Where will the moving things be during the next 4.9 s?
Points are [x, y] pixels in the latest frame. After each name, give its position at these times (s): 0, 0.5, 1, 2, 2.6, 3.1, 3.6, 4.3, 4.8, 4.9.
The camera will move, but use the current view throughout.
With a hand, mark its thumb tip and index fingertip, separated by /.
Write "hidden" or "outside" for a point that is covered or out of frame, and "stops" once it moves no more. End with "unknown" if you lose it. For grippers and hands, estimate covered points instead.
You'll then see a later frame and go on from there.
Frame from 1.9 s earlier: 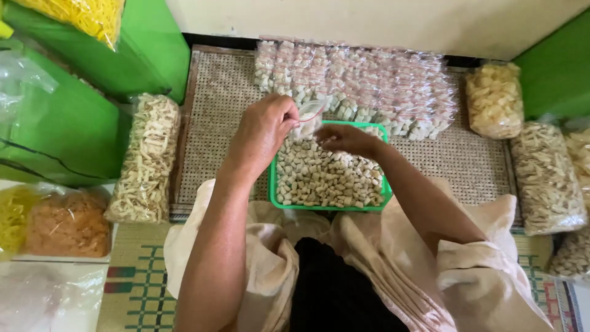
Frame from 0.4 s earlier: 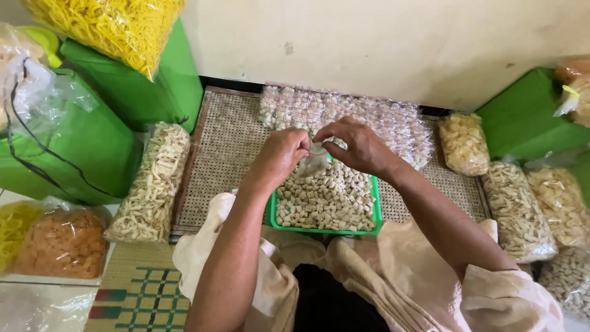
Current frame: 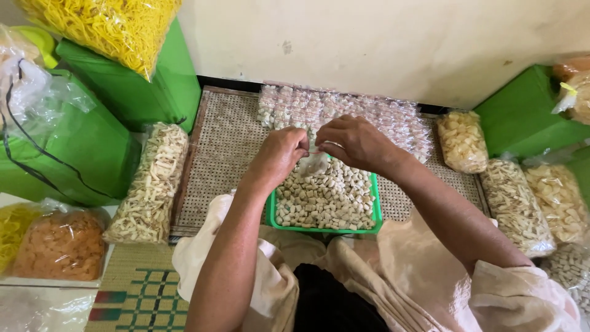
small clear zip bag with red seal: [313, 160] [291, 135] [265, 126] [271, 108] [272, 118] stops
small clear zip bag with red seal: hidden hidden [244, 194] [244, 194] [244, 194] [255, 205] [257, 206] [256, 204] [254, 209] [254, 208]
left hand: [303, 156]/[303, 153] [282, 130]/[280, 127] [257, 124]/[258, 123] [222, 202]/[220, 194] [266, 217]/[245, 199] [252, 214]/[250, 214] [254, 223]/[255, 222] [253, 220]/[255, 218] [235, 222]/[234, 220] [234, 221]/[234, 218]
right hand: [320, 144]/[319, 144] [298, 125]/[297, 116] [269, 118]/[268, 118] [280, 114]/[276, 109] [393, 178]/[389, 169] [430, 208]/[423, 199] [425, 216]/[418, 205] [427, 221]/[418, 210] [431, 219]/[423, 209] [431, 218]/[423, 207]

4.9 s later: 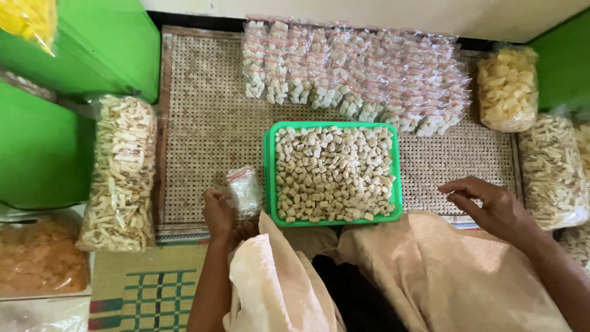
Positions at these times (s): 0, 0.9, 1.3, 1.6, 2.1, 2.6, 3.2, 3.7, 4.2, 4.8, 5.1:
small clear zip bag with red seal: [242, 192] [503, 184] [455, 236] [434, 221] [424, 217] [422, 214] [416, 212] [414, 224] [438, 207] [382, 200] [369, 200]
left hand: [223, 199]/[222, 195] [392, 143]/[377, 157] [377, 173]/[372, 162] [365, 162]/[364, 158] [366, 169]/[348, 163] [357, 162]/[358, 158] [358, 167]/[335, 158] [367, 176]/[349, 163] [360, 166]/[364, 158] [334, 161]/[336, 154] [321, 164]/[328, 166]
right hand: [455, 202]/[445, 189] [428, 155]/[436, 95] [397, 174]/[394, 169] [405, 160]/[406, 140] [399, 174]/[396, 165] [398, 158]/[395, 155] [402, 176]/[395, 170] [392, 181]/[386, 181] [407, 170]/[402, 163] [357, 171]/[372, 165] [354, 171]/[355, 166]

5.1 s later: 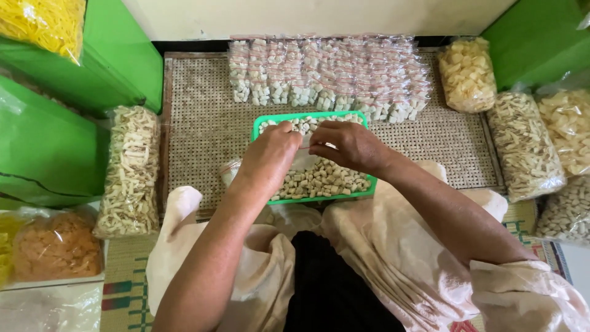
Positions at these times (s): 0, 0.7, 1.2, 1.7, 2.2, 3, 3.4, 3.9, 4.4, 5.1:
small clear zip bag with red seal: [303, 154] [298, 136] [298, 138] [298, 139] [306, 147] [315, 136] [319, 139] [307, 130] [297, 128] [299, 135]
small beige snack piece: hidden hidden [327, 156] [321, 123] [306, 134] hidden hidden [302, 139] [292, 139] [293, 146]
left hand: [288, 150]/[293, 151] [271, 138]/[278, 135] [270, 141]/[278, 138] [279, 136]/[279, 140] [293, 146]/[293, 145] [300, 135]/[303, 135] [304, 138]/[306, 138] [288, 130]/[291, 131] [279, 126]/[282, 130] [282, 135]/[283, 135]
right hand: [312, 150]/[312, 147] [362, 165]/[358, 149] [328, 162]/[325, 158] [327, 125]/[319, 117] [321, 133]/[305, 129] [311, 149]/[305, 133] [305, 155]/[303, 141] [312, 140]/[304, 125] [315, 172]/[310, 167] [316, 138]/[317, 132]

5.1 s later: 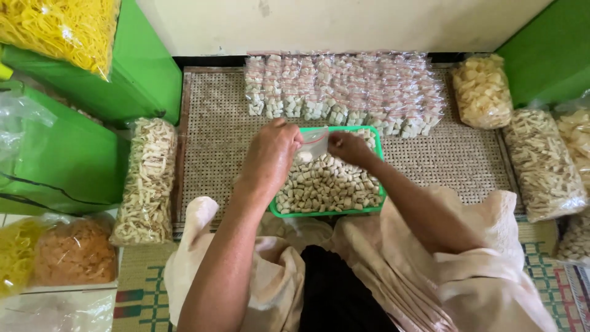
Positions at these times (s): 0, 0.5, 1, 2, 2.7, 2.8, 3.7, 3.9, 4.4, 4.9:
small clear zip bag with red seal: [312, 146] [322, 157] [323, 162] [315, 139] [312, 134] [311, 135] [321, 151] [319, 155] [321, 159] [317, 149]
left hand: [295, 145]/[296, 146] [307, 157]/[308, 157] [305, 157]/[309, 157] [297, 142]/[299, 142] [294, 136]/[296, 137] [294, 137]/[296, 138] [303, 146]/[307, 145] [304, 152]/[308, 149] [305, 152]/[309, 152] [300, 148]/[304, 149]
right hand: [327, 149]/[328, 143] [330, 142]/[323, 134] [329, 147]/[328, 154] [338, 146]/[336, 138] [350, 172]/[349, 167] [343, 161]/[351, 163] [329, 137]/[324, 134] [326, 138]/[322, 140] [340, 148]/[327, 151] [371, 122]/[368, 124]

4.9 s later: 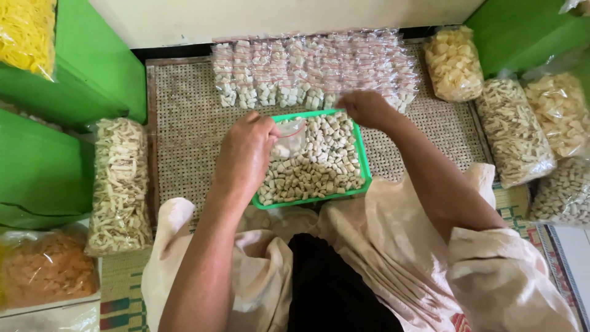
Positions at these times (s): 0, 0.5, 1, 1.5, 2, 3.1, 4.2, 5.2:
small clear zip bag with red seal: [289, 138] [284, 130] [283, 132] [287, 132] [287, 138] [290, 129] [273, 121] [288, 143]
small beige snack piece: hidden hidden [329, 146] [304, 96] [281, 124] hidden hidden hidden
left hand: [271, 139]/[275, 139] [267, 133]/[268, 134] [266, 135]/[267, 132] [271, 132]/[272, 134] [274, 135]/[273, 130] [274, 134]/[271, 135] [260, 131]/[253, 131] [274, 145]/[268, 145]
right hand: [344, 105]/[342, 107] [345, 152]/[339, 145] [331, 146]/[328, 141] [310, 104]/[303, 87] [283, 124]/[286, 118] [299, 140]/[288, 123] [337, 133]/[332, 126] [315, 110]/[306, 90]

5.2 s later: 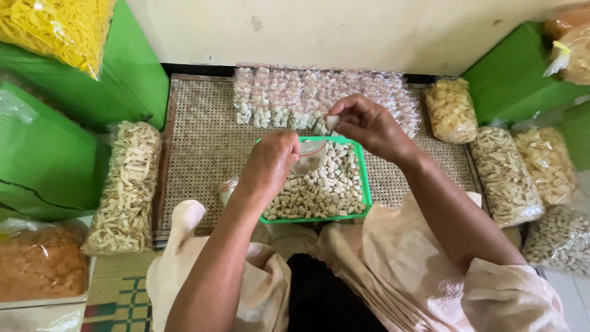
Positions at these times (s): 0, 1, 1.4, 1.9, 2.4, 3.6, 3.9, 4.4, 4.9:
small clear zip bag with red seal: [310, 157] [314, 157] [313, 156] [298, 148] [282, 137] [289, 135] stops
left hand: [296, 158]/[293, 157] [298, 163]/[297, 158] [296, 153]/[296, 155] [282, 148]/[283, 150] [264, 140]/[263, 144] [270, 137]/[272, 137] [269, 137]/[271, 137] stops
right hand: [338, 131]/[333, 112] [318, 163]/[309, 131] [313, 159]/[304, 140] [303, 149]/[291, 124] [301, 146]/[302, 141] [288, 160]/[286, 159] [280, 157]/[277, 155] [297, 169]/[289, 171] [292, 173]/[290, 169]

